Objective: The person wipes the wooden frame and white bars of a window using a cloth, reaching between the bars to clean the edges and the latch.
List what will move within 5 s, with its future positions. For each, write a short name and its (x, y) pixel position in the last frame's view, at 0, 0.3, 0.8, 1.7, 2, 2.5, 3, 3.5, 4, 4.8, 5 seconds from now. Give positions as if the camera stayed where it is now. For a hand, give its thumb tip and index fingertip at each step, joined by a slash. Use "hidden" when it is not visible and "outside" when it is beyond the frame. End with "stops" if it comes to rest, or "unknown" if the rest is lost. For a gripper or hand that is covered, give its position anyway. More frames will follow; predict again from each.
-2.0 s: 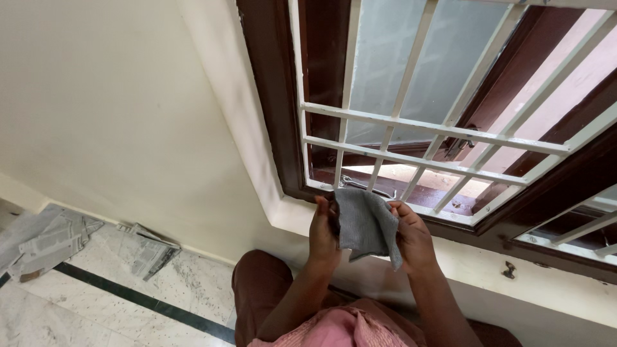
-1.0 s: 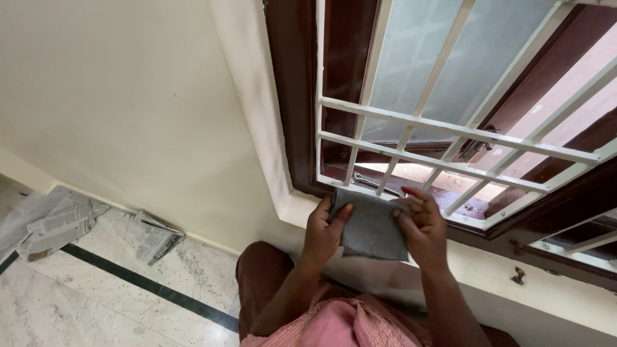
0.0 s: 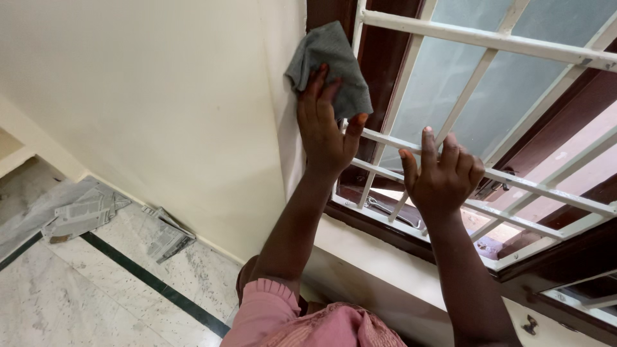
grey cloth: (331, 67) (339, 31) (326, 113) (340, 33) (336, 62) (328, 132) (332, 156) (330, 142) (328, 183) (327, 179) (326, 199)
left hand: (362, 113)/(337, 80) (356, 36)/(338, 1) (337, 120)/(321, 102) (369, 42)/(340, 12) (362, 67)/(338, 56) (339, 138)/(325, 129) (341, 158)/(323, 148) (345, 148)/(326, 135) (334, 187)/(317, 177) (340, 183)/(318, 174) (338, 200)/(315, 192)
right hand: (404, 151)/(432, 131) (405, 148)/(429, 133) (407, 148)/(431, 135) (407, 154)/(429, 140) (406, 157)/(429, 141) (403, 158)/(427, 139) (404, 157)/(429, 141) (405, 159)/(429, 143) (409, 163)/(430, 144) (414, 166)/(433, 150) (414, 165)/(432, 150)

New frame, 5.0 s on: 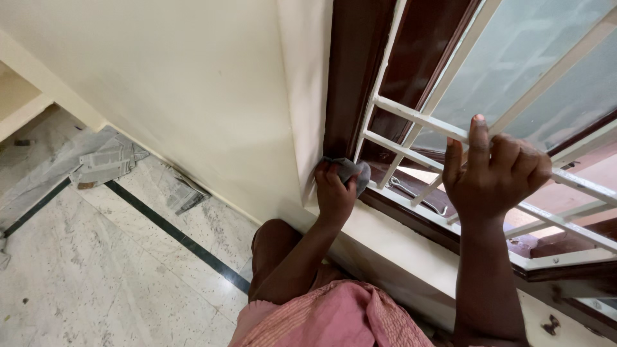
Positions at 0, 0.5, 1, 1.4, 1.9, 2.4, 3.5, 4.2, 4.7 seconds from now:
grey cloth: (345, 172) (346, 183) (398, 208) (423, 214) (489, 253) (510, 274) outside outside (529, 178)
left hand: (358, 173)/(334, 163) (352, 186)/(337, 171) (394, 211)/(387, 192) (399, 214)/(400, 203) (413, 224)/(414, 215) (420, 231)/(415, 222) (418, 230)/(409, 224) (417, 232)/(410, 226) (384, 216)/(378, 215)
right hand: (456, 142)/(481, 125) (452, 165)/(480, 144) (395, 255)/(402, 245) (402, 235)/(411, 219) (470, 259)/(489, 253) (516, 286)/(522, 277) (596, 213)/outside outside (548, 186)/(546, 180)

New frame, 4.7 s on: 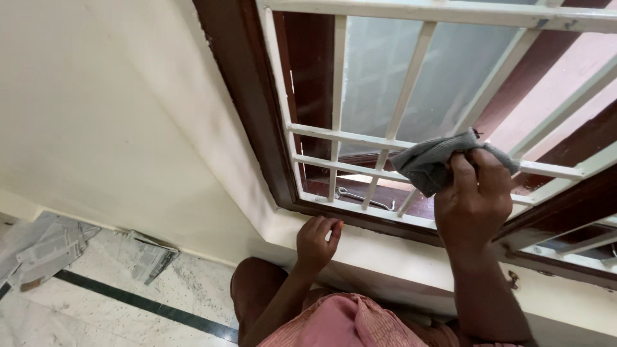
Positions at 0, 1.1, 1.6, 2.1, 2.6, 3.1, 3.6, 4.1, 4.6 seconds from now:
grey cloth: (443, 160) (289, 169) (357, 184) (468, 205) (480, 183) (467, 163) (459, 174) (416, 163) (406, 168)
left hand: (343, 225)/(338, 225) (334, 224)/(330, 223) (338, 223)/(331, 224) (342, 222)/(334, 223) (372, 241)/(366, 239) stops
right hand: (460, 163)/(456, 158) (302, 169)/(298, 149) (379, 186)/(377, 170) (482, 201)/(491, 192) (487, 183)/(503, 183) (451, 178)/(480, 155) (467, 197)/(471, 175) (423, 181)/(426, 166) (419, 191)/(420, 177)

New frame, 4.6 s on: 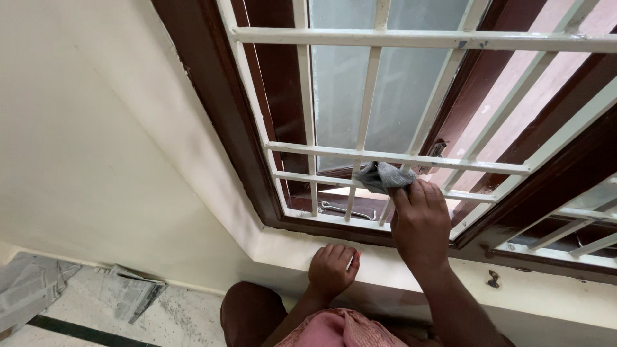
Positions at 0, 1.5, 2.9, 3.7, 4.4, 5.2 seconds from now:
grey cloth: (384, 176) (299, 161) (279, 173) (392, 192) (481, 217) (454, 233)
left hand: (357, 254)/(352, 252) (339, 243)/(332, 242) (335, 249)/(330, 244) (340, 245)/(336, 243) stops
right hand: (397, 196)/(397, 184) (317, 181)/(308, 164) (281, 190)/(288, 174) (398, 205)/(407, 192) (480, 235)/(499, 222) (447, 247)/(454, 241)

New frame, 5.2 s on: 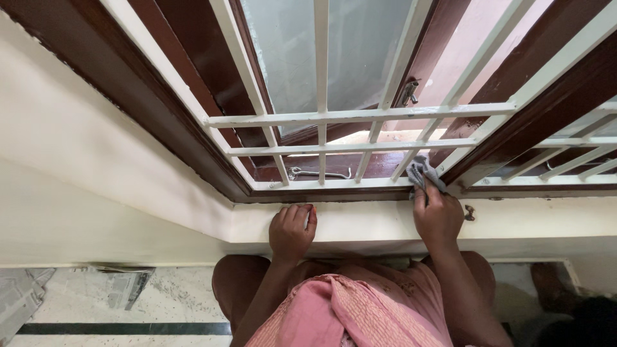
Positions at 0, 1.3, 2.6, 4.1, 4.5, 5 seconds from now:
grey cloth: (423, 174) (402, 161) (369, 164) (352, 167) (357, 172) (317, 173)
right hand: (418, 189)/(424, 182) (397, 166)/(400, 164) (371, 182)/(362, 159) (355, 164)/(355, 153) (365, 181)/(365, 160) (331, 179)/(327, 154)

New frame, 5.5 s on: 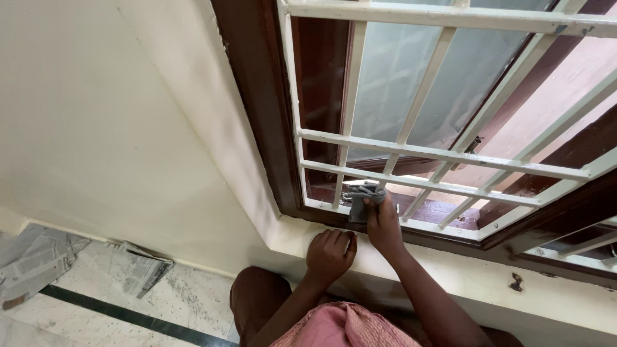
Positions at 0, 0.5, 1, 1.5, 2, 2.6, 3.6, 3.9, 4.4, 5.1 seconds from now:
grey cloth: (365, 200) (365, 213) (332, 180) (339, 201) (297, 193) (312, 207) (379, 230) (390, 228) (422, 235) (441, 246)
left hand: (354, 237)/(349, 236) (353, 238)/(349, 236) (352, 237)/(349, 236) (351, 243)/(345, 242) (353, 246)/(348, 243) (348, 256)/(344, 257) (362, 255)/(355, 255) (362, 252)/(355, 252) (362, 249)/(355, 249) (362, 247)/(356, 246)
right hand: (370, 200)/(371, 193) (379, 224)/(380, 202) (344, 184)/(341, 182) (349, 210)/(348, 193) (314, 193)/(312, 176) (328, 223)/(321, 208) (390, 247)/(379, 223) (405, 248)/(395, 219) (435, 257)/(429, 228) (452, 267)/(444, 235)

